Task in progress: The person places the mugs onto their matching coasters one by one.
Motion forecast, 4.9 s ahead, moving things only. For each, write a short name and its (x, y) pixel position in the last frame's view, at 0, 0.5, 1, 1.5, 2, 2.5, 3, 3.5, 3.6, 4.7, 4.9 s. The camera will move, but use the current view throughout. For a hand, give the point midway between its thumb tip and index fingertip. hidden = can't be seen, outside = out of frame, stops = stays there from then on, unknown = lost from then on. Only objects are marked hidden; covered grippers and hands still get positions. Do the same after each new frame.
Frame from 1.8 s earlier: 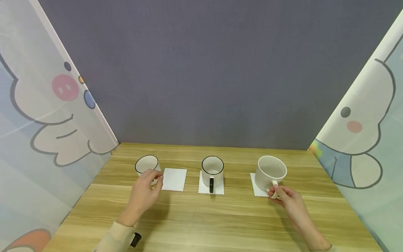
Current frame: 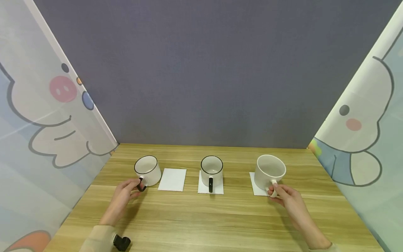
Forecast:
right hand: (274, 189) (277, 190) (284, 182) (266, 177) (254, 172) (241, 168) (226, 166) (214, 161) (213, 160) (193, 152) (189, 152)

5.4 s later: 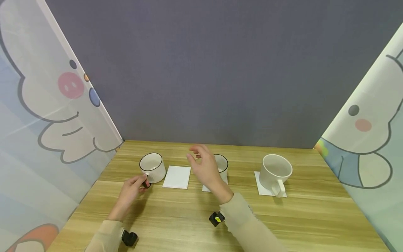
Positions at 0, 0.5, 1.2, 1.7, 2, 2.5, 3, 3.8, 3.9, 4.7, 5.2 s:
white mug with black rim and handle: (153, 168) (153, 168) (153, 168) (153, 168) (153, 168) (153, 168) (153, 168) (152, 169) (152, 169) (157, 166) (161, 165)
left hand: (143, 182) (143, 182) (143, 182) (143, 183) (143, 183) (143, 182) (143, 183) (143, 183) (143, 182) (146, 181) (151, 180)
right hand: (186, 155) (178, 162) (178, 176) (181, 183) stops

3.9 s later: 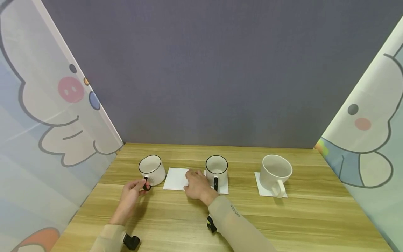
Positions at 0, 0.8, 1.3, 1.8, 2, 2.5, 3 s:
white mug with black rim and handle: (152, 171) (157, 168) (161, 167) (166, 167) (167, 168) (171, 169) (174, 169)
left hand: (143, 185) (146, 183) (151, 182) (156, 182) (159, 183) (163, 184) (166, 185)

